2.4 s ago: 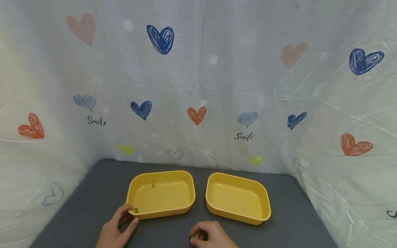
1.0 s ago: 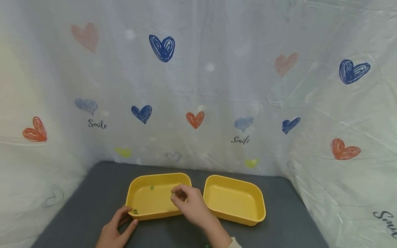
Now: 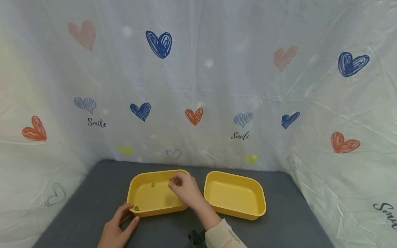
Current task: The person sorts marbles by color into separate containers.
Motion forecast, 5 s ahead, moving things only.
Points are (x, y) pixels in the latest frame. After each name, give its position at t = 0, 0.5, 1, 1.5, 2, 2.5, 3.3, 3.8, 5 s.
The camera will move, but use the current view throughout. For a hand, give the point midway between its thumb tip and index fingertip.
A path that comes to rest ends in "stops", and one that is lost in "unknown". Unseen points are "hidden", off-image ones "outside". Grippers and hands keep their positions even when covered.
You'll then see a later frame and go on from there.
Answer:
green glass marble: (171, 181) (171, 181) (137, 204) stops
green glass marble: hidden hidden hidden hidden (208, 240) (208, 240) (208, 240) (208, 238) (205, 228)
right hand: (167, 183) (168, 182) (170, 183) (176, 189) (186, 199) (193, 213) (205, 235) (204, 242) (202, 233)

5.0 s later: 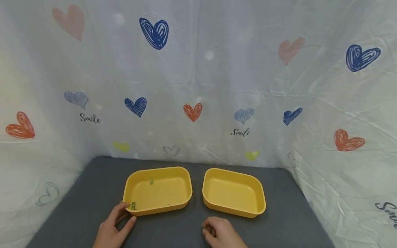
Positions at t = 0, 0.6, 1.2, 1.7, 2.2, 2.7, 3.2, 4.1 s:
green glass marble: (203, 228) (196, 216) (188, 201) (181, 189) (176, 185) (137, 205) stops
right hand: (201, 233) (193, 219) (184, 202) (177, 192) (172, 188) (172, 188) (174, 189) (182, 198)

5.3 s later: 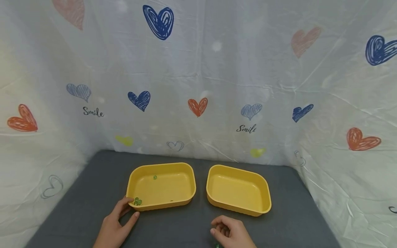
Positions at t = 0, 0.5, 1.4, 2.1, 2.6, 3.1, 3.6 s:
green glass marble: (218, 246) (218, 245) (218, 244) (214, 238) (202, 226) (193, 208) (186, 195)
right hand: (209, 228) (213, 242) (214, 245) (210, 240) (198, 229) (188, 212) (183, 198)

